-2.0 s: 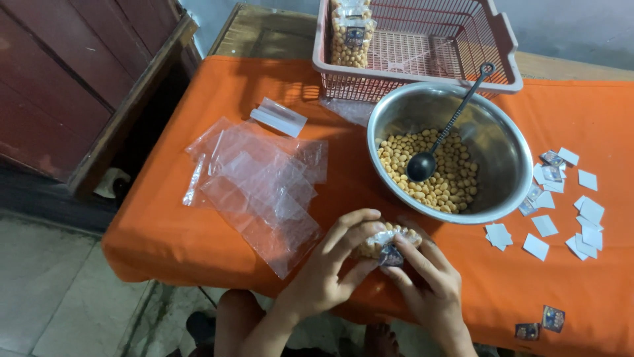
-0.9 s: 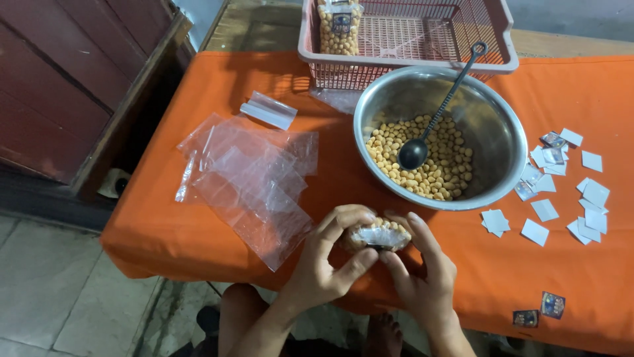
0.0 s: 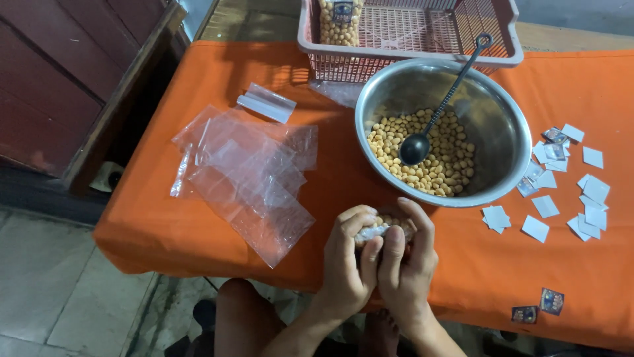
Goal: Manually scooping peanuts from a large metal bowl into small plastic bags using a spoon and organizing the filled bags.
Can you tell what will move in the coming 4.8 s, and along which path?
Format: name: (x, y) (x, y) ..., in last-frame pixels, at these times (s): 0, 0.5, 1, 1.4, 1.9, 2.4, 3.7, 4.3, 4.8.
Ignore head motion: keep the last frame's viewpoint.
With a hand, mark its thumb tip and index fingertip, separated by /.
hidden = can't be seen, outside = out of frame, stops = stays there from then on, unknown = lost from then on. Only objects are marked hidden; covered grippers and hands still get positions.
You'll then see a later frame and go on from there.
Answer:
filled peanut bag with label: (380, 232) (380, 231) (372, 226) (374, 226) (370, 228) (355, 225) (353, 31) (353, 31) (343, 35)
left hand: (374, 240)/(373, 217) (372, 238)/(372, 217) (364, 227)/(362, 208) (362, 238)/(364, 207) (361, 249)/(357, 198) (353, 242)/(341, 201) (337, 42)/(332, 15) (344, 33)/(349, 23) (325, 18)/(317, 10)
right hand: (397, 230)/(404, 203) (391, 233)/(402, 205) (377, 243)/(388, 206) (379, 242)/(387, 208) (370, 253)/(390, 199) (368, 259)/(390, 199) (362, 259)/(365, 228) (359, 258)/(364, 232) (362, 261)/(362, 238)

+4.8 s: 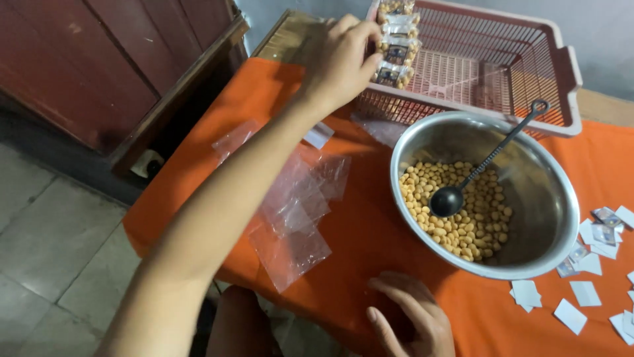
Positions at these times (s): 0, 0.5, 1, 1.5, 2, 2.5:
small clear plastic bag: (287, 246) (287, 246) (311, 218) (348, 257) (366, 277) (360, 264)
left hand: (377, 60)/(371, 52) (287, 199)/(290, 190) (302, 182)/(308, 178) (348, 228)/(338, 228) (374, 307)/(328, 266) (321, 240)/(319, 194)
right hand: (369, 309)/(374, 285) (374, 316)/(371, 296) (376, 304)/(379, 266) (364, 265)/(354, 263) (415, 292)/(404, 290) (437, 287)/(430, 279)

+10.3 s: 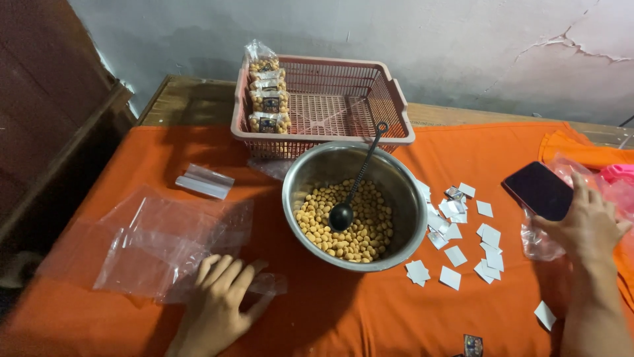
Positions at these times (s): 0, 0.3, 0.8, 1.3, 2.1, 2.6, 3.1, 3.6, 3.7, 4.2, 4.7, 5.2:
small clear plastic bag: (256, 285) (256, 283) (255, 283) (258, 284) (288, 180) (284, 188) (288, 187) (288, 186) (290, 187) (289, 184) (250, 149) (260, 141)
black smartphone with red case: (541, 192) (554, 188) (554, 191) (560, 195) (487, 192) stops
large crumpled clear plastic wrapper: (560, 213) (566, 219) (566, 225) (573, 213) (531, 233) stops
left hand: (278, 296)/(263, 267) (277, 295)/(262, 266) (277, 293)/(263, 264) (278, 290)/(264, 265) (303, 190)/(295, 168) (306, 207)/(294, 172) (308, 206)/(287, 161) (306, 203)/(281, 161) (308, 204)/(284, 162) (308, 214)/(280, 166) (275, 185)/(265, 173) (269, 185)/(264, 181)
right hand: (529, 219)/(576, 173) (550, 217)/(589, 174) (560, 220)/(590, 179) (550, 218)/(589, 190) (396, 177)/(392, 162) (297, 192)/(281, 192) (301, 201)/(283, 147) (311, 203)/(293, 207) (311, 198)/(290, 210) (302, 183)/(292, 169) (291, 198)/(295, 194) (300, 190)/(296, 172)

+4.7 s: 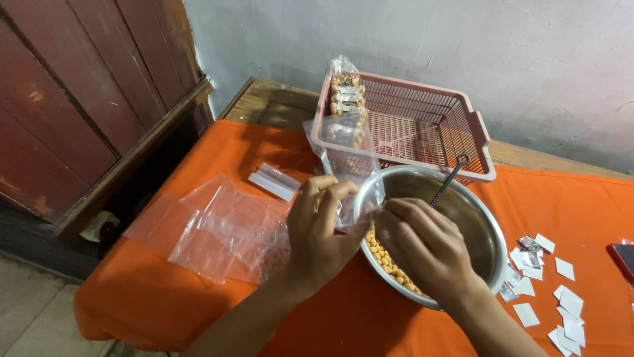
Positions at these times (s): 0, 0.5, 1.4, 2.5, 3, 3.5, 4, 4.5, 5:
small clear plastic bag: (347, 164) (355, 157) (360, 188) (358, 178) (363, 187) (367, 210) (362, 208) (359, 212) (339, 185)
black long-handled spoon: (436, 198) (436, 198) (436, 198) (436, 198) (436, 198) (436, 198) (436, 198) (436, 198) (434, 217)
left hand: (363, 203)/(355, 189) (358, 202)/(354, 197) (364, 223)/(350, 230) (345, 203)/(343, 216) (349, 205)/(357, 206) (376, 220)/(388, 188) (353, 202)/(365, 185) (355, 214)/(386, 198) (352, 197)/(341, 156)
right hand: (379, 220)/(384, 216) (384, 212)/(385, 194) (391, 213)/(395, 167) (396, 205)/(398, 213) (398, 203)/(395, 205) (395, 202)/(396, 192) (367, 237)/(357, 229) (367, 243)/(356, 231) (437, 221)/(430, 212)

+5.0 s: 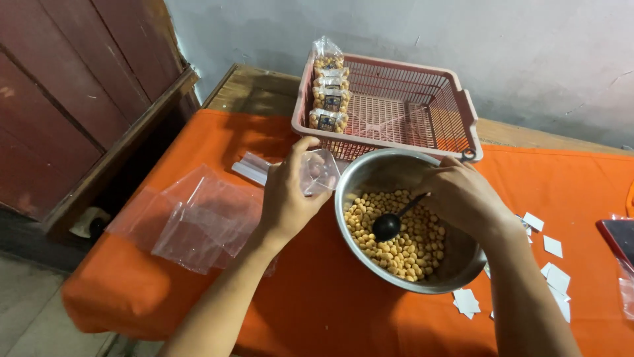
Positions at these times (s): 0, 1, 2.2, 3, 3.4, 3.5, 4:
black long-handled spoon: (415, 201) (404, 193) (403, 186) (396, 163) (420, 177) (418, 181) (400, 200)
left hand: (332, 184)/(318, 143) (334, 191)/(317, 153) (334, 190)/(317, 153) (342, 192)/(319, 156) (334, 190)/(320, 156) stops
right hand: (421, 205)/(414, 196) (410, 195)/(396, 186) (395, 186)/(396, 187) (396, 175)/(388, 164) (399, 180)/(405, 182) (399, 186)/(400, 188) (383, 202)/(386, 197)

